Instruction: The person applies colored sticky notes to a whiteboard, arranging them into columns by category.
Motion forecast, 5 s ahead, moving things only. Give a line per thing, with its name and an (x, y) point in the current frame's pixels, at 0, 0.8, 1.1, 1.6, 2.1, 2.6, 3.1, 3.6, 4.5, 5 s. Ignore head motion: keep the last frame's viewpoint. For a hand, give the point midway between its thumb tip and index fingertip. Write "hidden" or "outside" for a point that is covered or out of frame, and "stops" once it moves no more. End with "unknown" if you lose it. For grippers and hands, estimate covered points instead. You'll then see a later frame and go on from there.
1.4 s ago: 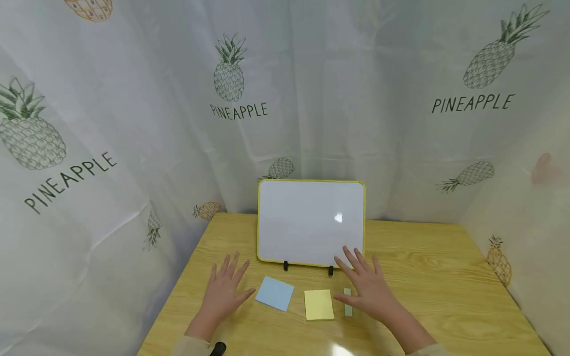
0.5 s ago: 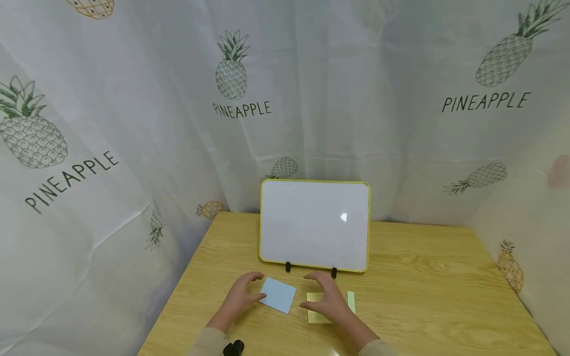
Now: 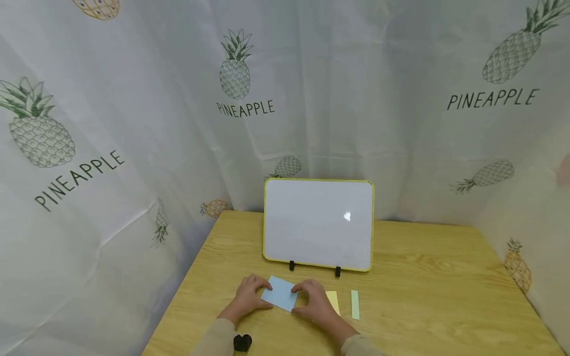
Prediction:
blue sticky note: (281, 294) (282, 291) (281, 289) (281, 287) (282, 283) (283, 279) (285, 280) (288, 277) (292, 277) (295, 277)
right hand: (292, 308) (291, 308) (291, 302) (293, 292) (296, 285) (300, 282) (298, 285) (301, 282) (306, 277) (309, 276)

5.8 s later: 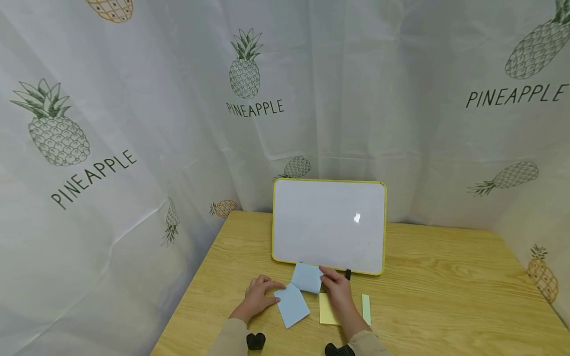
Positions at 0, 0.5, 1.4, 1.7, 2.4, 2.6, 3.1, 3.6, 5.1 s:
blue sticky note pad: (291, 306) (291, 304) (294, 292) (296, 287) stops
blue sticky note: (306, 277) (305, 276) (314, 259) (317, 258) (304, 233) (303, 228) (296, 215) (290, 205) (290, 196)
left hand: (284, 300) (283, 298) (284, 290) (285, 286) (286, 234) (288, 231) (282, 217) (277, 206) (278, 194)
right hand: (323, 276) (318, 274) (330, 262) (336, 256) (323, 242) (318, 237) (310, 218) (305, 204) (305, 196)

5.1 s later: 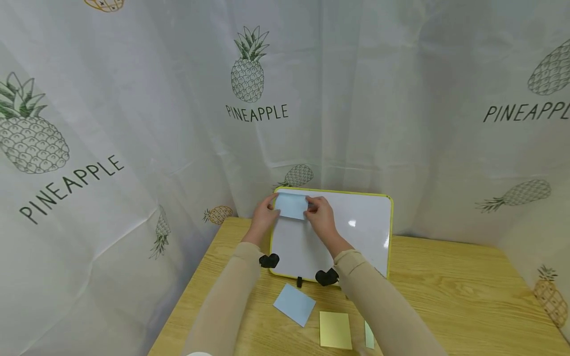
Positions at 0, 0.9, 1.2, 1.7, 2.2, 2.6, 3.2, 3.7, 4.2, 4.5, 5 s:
left hand: (279, 203) (281, 200) (282, 201) (290, 203) (299, 205) (308, 206) (313, 208) (319, 229) (307, 264) (301, 290) (297, 319)
right hand: (307, 207) (311, 210) (322, 223) (341, 249) (353, 270) (361, 280) (359, 287) (347, 287) (328, 289) (317, 301) (303, 320)

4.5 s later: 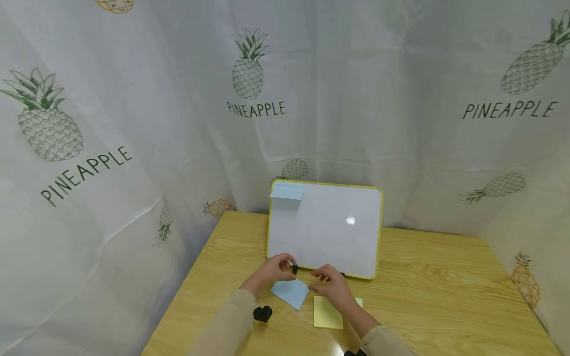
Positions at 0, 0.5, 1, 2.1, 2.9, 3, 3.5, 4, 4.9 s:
blue sticky note: hidden (292, 291) (292, 291) (290, 290) (293, 284) (294, 284) (296, 280) (299, 276) (301, 273)
left hand: (297, 276) (292, 303) (293, 301) (292, 296) (291, 290) stops
right hand: (311, 285) (299, 303) (297, 308) (300, 304) (308, 287) (307, 286) (307, 285) (311, 281) (313, 274)

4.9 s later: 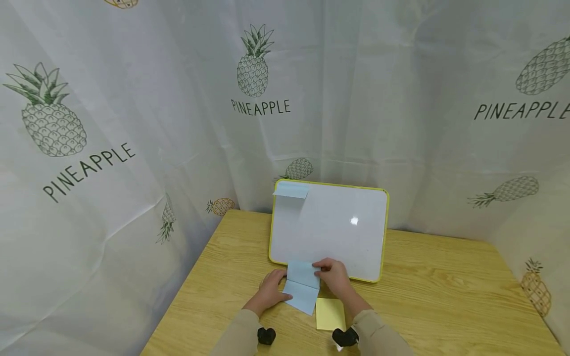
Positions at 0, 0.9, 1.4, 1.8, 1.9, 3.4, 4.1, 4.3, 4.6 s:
blue sticky note: (303, 273) (304, 267) (311, 259) (313, 258) (310, 260) (291, 219) stops
left hand: (292, 289) (292, 289) (293, 289) (291, 264) (292, 259) (276, 220) stops
right hand: (315, 274) (316, 265) (325, 260) (325, 259) (324, 260) (305, 225) stops

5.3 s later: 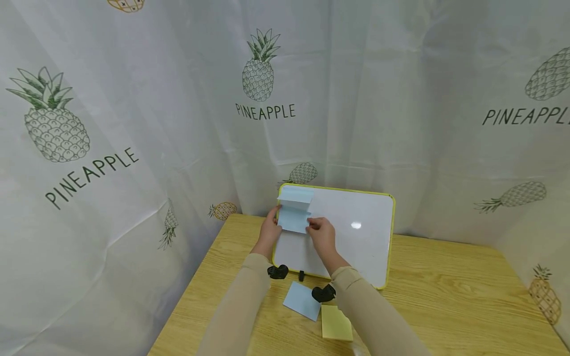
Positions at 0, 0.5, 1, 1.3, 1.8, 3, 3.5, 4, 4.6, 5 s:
left hand: (279, 220) (280, 218) (281, 218) (282, 217) (285, 217) (301, 221) (309, 223) (317, 227) (314, 270) (307, 305)
right hand: (309, 226) (308, 224) (309, 222) (310, 222) (310, 225) (333, 273) (341, 293) (350, 306) (334, 313) (318, 318)

